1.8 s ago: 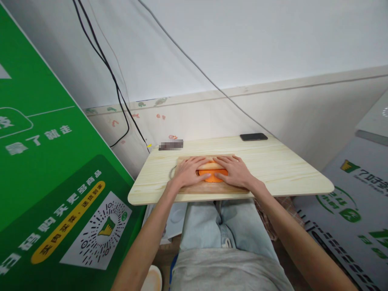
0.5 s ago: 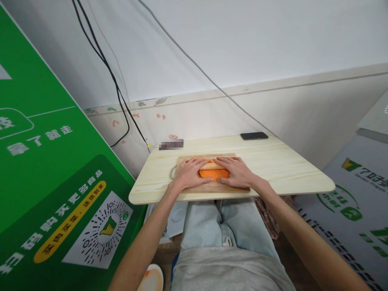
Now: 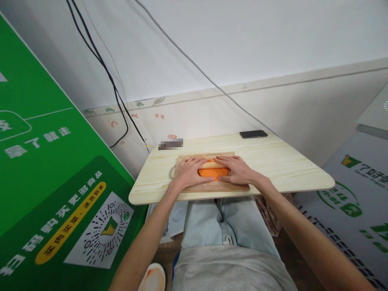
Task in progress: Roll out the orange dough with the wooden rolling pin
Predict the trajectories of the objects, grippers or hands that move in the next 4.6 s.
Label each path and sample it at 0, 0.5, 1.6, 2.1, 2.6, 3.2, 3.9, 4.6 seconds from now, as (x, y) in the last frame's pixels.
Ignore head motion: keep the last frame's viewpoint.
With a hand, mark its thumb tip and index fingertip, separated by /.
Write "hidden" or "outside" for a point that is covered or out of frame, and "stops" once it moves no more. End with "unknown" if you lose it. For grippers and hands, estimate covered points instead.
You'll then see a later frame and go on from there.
left hand: (213, 179)/(209, 160) (216, 179)/(211, 161) (220, 172)/(210, 160) (219, 174)/(211, 160) (218, 171)/(211, 160) (218, 173)/(212, 159) (216, 174)/(212, 160) (210, 175)/(213, 160)

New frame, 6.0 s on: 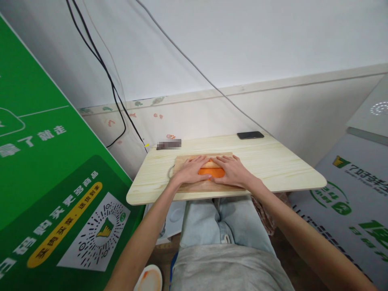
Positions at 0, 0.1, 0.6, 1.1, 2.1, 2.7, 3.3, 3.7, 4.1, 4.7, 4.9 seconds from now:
wooden rolling pin: (210, 165) (210, 164) (209, 168) (209, 178) (209, 172) (209, 175) (206, 170) stops
left hand: (211, 175)/(210, 159) (208, 166)/(207, 155) (197, 160)/(199, 156) (194, 173)/(195, 164) (196, 165)/(198, 160) (199, 172)/(200, 163) (202, 178)/(205, 162) (203, 177)/(206, 162) (204, 177)/(207, 160) stops
right hand: (211, 177)/(210, 158) (211, 173)/(209, 158) (220, 160)/(222, 153) (221, 179)/(225, 164) (220, 167)/(221, 161) (220, 172)/(220, 163) (211, 169)/(212, 159) (203, 175)/(205, 162) stops

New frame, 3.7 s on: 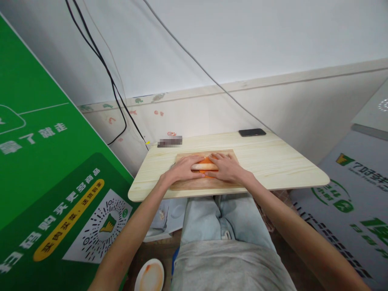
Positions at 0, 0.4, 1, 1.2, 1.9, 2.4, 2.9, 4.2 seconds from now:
wooden rolling pin: (205, 167) (205, 166) (206, 167) (206, 166) (207, 166) (208, 166) (213, 160) (211, 163)
left hand: (204, 174)/(207, 159) (205, 174)/(209, 157) (207, 175)/(209, 159) (208, 175)/(210, 158) (207, 175)/(211, 155) (209, 175)/(207, 150) (218, 178)/(217, 151) (215, 177)/(216, 157)
right hand: (204, 172)/(206, 159) (206, 171)/(205, 157) (207, 173)/(205, 159) (207, 173)/(205, 158) (209, 172)/(204, 157) (214, 168)/(208, 164) (221, 161)/(217, 157) (216, 165)/(211, 161)

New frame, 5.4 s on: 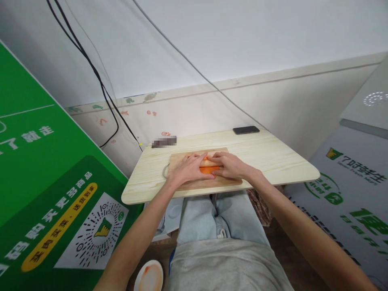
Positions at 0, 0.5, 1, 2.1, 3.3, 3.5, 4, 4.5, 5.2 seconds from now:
left hand: (215, 177)/(208, 153) (214, 177)/(209, 153) (213, 179)/(209, 155) (214, 175)/(212, 153) (209, 178)/(212, 150) (207, 180)/(211, 153) stops
right hand: (212, 171)/(207, 163) (216, 172)/(205, 161) (214, 175)/(206, 161) (217, 169)/(206, 162) (217, 162)/(210, 156) stops

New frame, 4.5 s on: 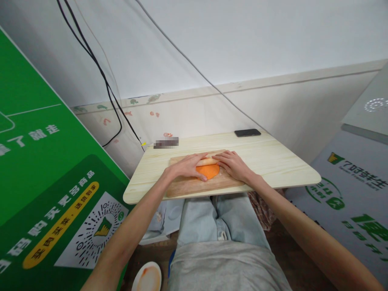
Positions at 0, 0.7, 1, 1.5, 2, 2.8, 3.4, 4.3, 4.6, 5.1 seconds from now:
wooden rolling pin: (206, 162) (206, 162) (205, 162) (205, 164) (208, 164) (209, 171) (211, 172) (206, 162) (209, 169) (205, 174)
left hand: (207, 180)/(209, 154) (207, 180)/(211, 154) (205, 179)/(210, 154) (198, 160)/(197, 152) (201, 156)/(199, 148) (197, 165)/(196, 154) (200, 166)/(197, 156) (196, 152)/(194, 145) (198, 160)/(196, 151) (197, 162)/(195, 151)
right hand: (218, 162)/(210, 158) (218, 163)/(210, 157) (218, 162)/(210, 158) (219, 163)/(213, 161) (217, 155)/(214, 148) (221, 163)/(221, 158) (222, 166)/(222, 159) (214, 151)/(213, 144) (218, 157)/(216, 150) (218, 171)/(214, 165)

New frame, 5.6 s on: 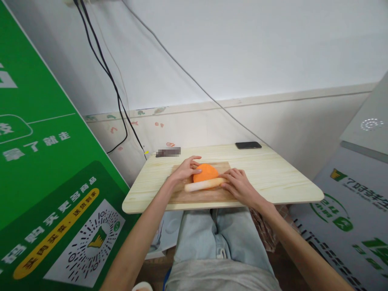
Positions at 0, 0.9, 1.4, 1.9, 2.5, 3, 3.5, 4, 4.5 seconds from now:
wooden rolling pin: (207, 184) (207, 172) (209, 174) (210, 182) (211, 185) (208, 171) (209, 177) (208, 173) (208, 177)
left hand: (201, 172)/(202, 159) (200, 163)/(201, 163) (197, 168)/(196, 161) (197, 178)/(195, 172) (198, 183)/(195, 172) (195, 167)/(195, 156) unknown
right hand: (221, 182)/(216, 178) (214, 168)/(214, 170) (218, 164)/(219, 157) (223, 176)/(223, 166) (224, 182)/(224, 167) (217, 163)/(215, 155) (221, 171)/(221, 161) (219, 166)/(218, 158) (221, 172)/(223, 162)

